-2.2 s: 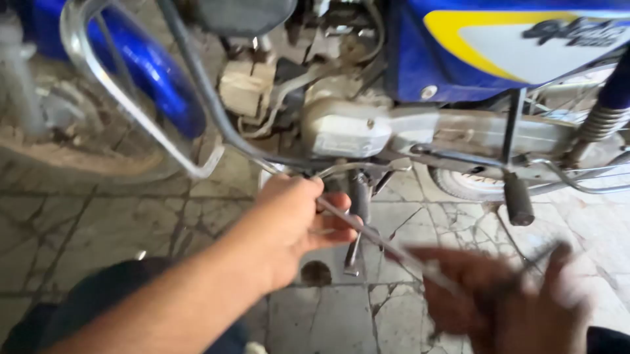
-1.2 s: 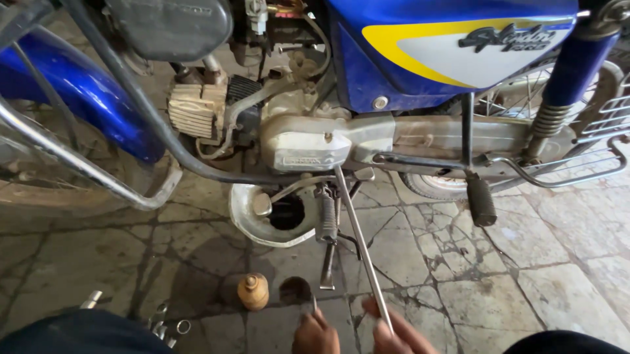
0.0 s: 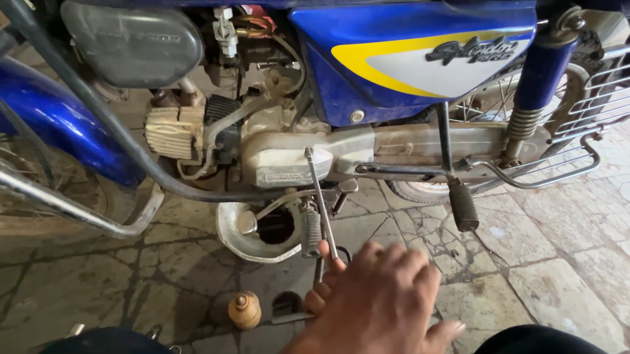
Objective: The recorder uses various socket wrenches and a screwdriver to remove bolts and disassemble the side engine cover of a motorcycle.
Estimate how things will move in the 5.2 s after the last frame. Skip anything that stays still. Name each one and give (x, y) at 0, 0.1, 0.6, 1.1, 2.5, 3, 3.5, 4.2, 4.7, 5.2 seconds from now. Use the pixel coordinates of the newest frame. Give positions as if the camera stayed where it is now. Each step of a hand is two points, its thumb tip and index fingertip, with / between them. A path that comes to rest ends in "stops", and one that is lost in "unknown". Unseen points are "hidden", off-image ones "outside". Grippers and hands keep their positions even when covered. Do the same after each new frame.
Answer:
long steel T-handle socket wrench: (324, 216) (321, 214) (317, 209) (316, 205) (319, 228) (316, 252) (279, 265) (269, 252) (265, 248) (265, 246)
left hand: (452, 321)/(418, 280) (443, 331)/(413, 293) (436, 333)/(384, 325) (324, 208)/(325, 235) (322, 207)/(331, 222) (328, 240)/(332, 247) (281, 251)/(279, 249) (264, 194)/(264, 189) (267, 192)/(262, 190) (330, 289)/(315, 306)
right hand: (356, 261)/(327, 253) (350, 260)/(323, 253) (342, 260)/(333, 254) (331, 277)/(340, 237) unknown

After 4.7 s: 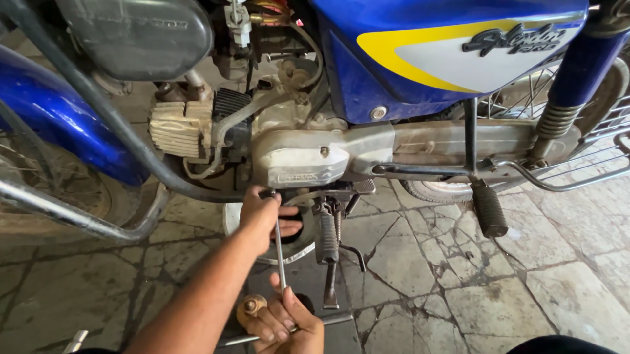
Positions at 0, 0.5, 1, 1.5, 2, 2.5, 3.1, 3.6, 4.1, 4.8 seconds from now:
long steel T-handle socket wrench: (280, 258) (277, 252) (288, 253) (292, 257) (287, 255) (280, 260) (282, 263) (286, 262) (354, 281) (348, 254)
left hand: (281, 195)/(276, 192) (354, 307)/(336, 324) (297, 241)/(294, 263) (298, 243)/(305, 258) (292, 244)/(299, 254) (286, 237)/(292, 248) (286, 232)/(293, 245) (291, 239)/(296, 248) (361, 268)/(366, 279) (385, 283)/(355, 270)
right hand: (291, 289)/(273, 279) (304, 328)/(298, 321) (290, 305)/(302, 271) (293, 331)/(301, 326) (314, 326)/(297, 324) (312, 335)/(296, 334) (280, 345)/(282, 331) (297, 335)/(302, 333) (369, 322)/(353, 317) (362, 321)/(357, 326)

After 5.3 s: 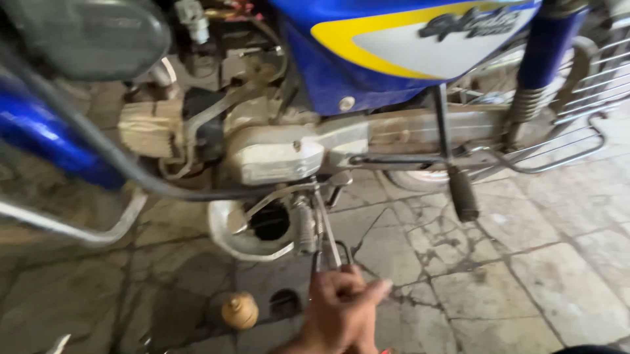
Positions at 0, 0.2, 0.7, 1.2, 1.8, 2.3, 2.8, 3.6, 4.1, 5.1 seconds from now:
long steel T-handle socket wrench: (330, 241) (332, 240) (333, 246) (333, 249) (333, 259) (299, 299) (267, 336) stops
steel T-handle socket wrench: hidden hidden hidden hidden hidden hidden hidden outside outside (210, 224)
left hand: (368, 281)/(350, 309) (332, 264)/(329, 276) (342, 242)/(347, 256) (343, 253)/(347, 249) (344, 237)/(324, 243) outside outside outside outside (87, 196)/(112, 191)
right hand: (330, 318)/(336, 303) (336, 294)/(345, 262) (368, 308)/(363, 304) (337, 327)/(330, 326) (351, 301)/(331, 307) unknown

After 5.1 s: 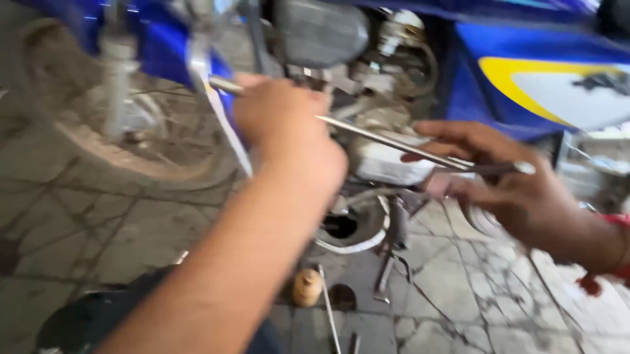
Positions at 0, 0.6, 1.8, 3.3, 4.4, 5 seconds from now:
steel T-handle socket wrench: (369, 136) (513, 221) (490, 183) (484, 177) (483, 187) (475, 189)
left hand: (256, 78)/(278, 81) (469, 185)/(481, 187) (452, 172)/(446, 164) (462, 177)/(445, 167) (591, 192)/(588, 186) (576, 230)/(574, 221)
right hand: (433, 201)/(430, 130) (553, 254)/(549, 255) (509, 192)/(518, 187) (512, 183)/(530, 173) (576, 202)/(544, 185) (552, 221)/(539, 207)

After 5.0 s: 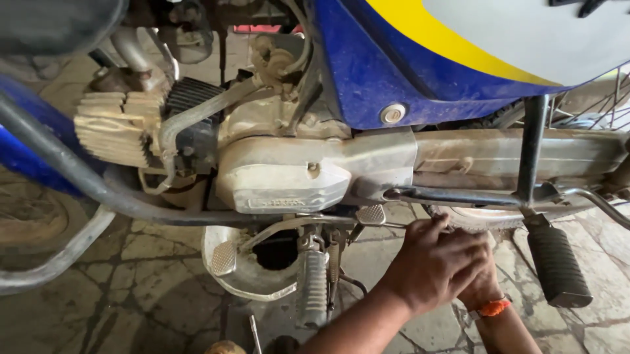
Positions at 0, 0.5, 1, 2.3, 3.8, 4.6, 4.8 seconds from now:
steel T-handle socket wrench: (396, 225) (390, 232) (394, 230) (393, 239) (394, 240) (397, 233) (399, 235)
left hand: (481, 272)/(481, 258) (427, 264)/(430, 218) (428, 231)/(431, 218) (421, 251)/(420, 253) (428, 249)/(420, 264) (413, 251)/(416, 237) (418, 246)/(418, 233)
right hand: (478, 244)/(465, 228) (446, 230)/(441, 239) (456, 213)/(462, 217) (457, 251)/(445, 235) (449, 251)/(455, 232) (453, 232)/(461, 228) (470, 233)/(471, 231)

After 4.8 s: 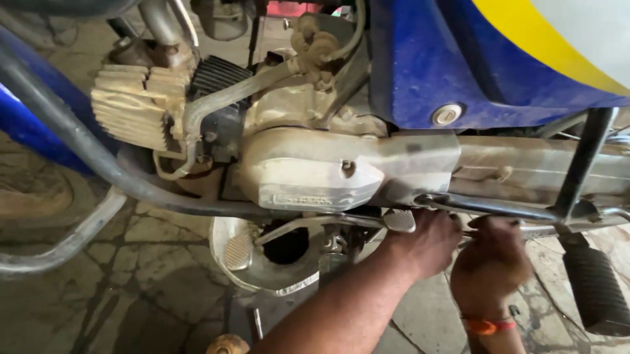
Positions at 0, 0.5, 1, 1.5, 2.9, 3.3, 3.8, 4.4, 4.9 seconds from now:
left hand: (435, 240)/(436, 227) (443, 241)/(440, 236) (453, 247)/(442, 239) (448, 243)/(444, 246) (445, 241)/(432, 233) (435, 228)/(421, 226) (428, 239)/(420, 227) (445, 240)/(444, 224) (466, 236)/(455, 227)
right hand: (496, 229)/(497, 228) (548, 224)/(513, 247) (510, 227)/(470, 225) (472, 251)/(471, 244) (468, 235)/(463, 225) (463, 224)/(464, 209) (474, 236)/(466, 233) (480, 238)/(479, 243) (495, 228)/(468, 214)

